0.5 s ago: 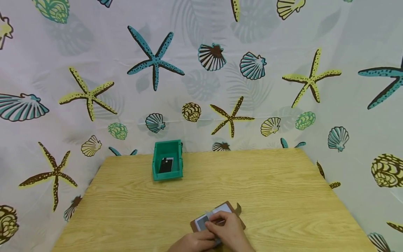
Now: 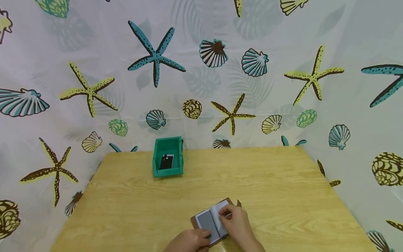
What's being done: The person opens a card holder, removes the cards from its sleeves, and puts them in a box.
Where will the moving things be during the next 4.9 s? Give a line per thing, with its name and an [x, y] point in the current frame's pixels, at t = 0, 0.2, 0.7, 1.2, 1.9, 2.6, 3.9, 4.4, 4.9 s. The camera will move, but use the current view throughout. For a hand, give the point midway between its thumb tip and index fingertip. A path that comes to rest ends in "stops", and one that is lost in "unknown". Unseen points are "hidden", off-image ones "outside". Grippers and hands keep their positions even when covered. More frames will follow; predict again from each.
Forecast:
black card: [207, 225] [207, 224] [204, 222] [210, 220] [219, 218] [200, 173] [164, 160] [166, 162] [170, 161]
left hand: [211, 243] [207, 242] [204, 235] [203, 232] [201, 234] [204, 234] [205, 241] [205, 245] unknown

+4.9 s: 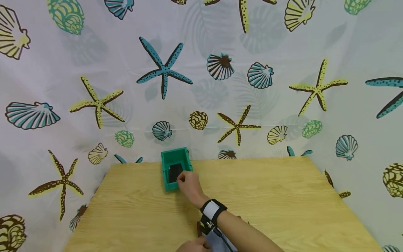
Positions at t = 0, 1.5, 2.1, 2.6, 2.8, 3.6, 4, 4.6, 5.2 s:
brown leather card holder: hidden [221, 238] [224, 237] [230, 239] [230, 239] [227, 238] [227, 238] [225, 236] [243, 205]
right hand: [180, 176] [242, 228] [242, 228] [241, 226] [238, 225] [228, 237] [228, 239] [225, 239] [242, 208]

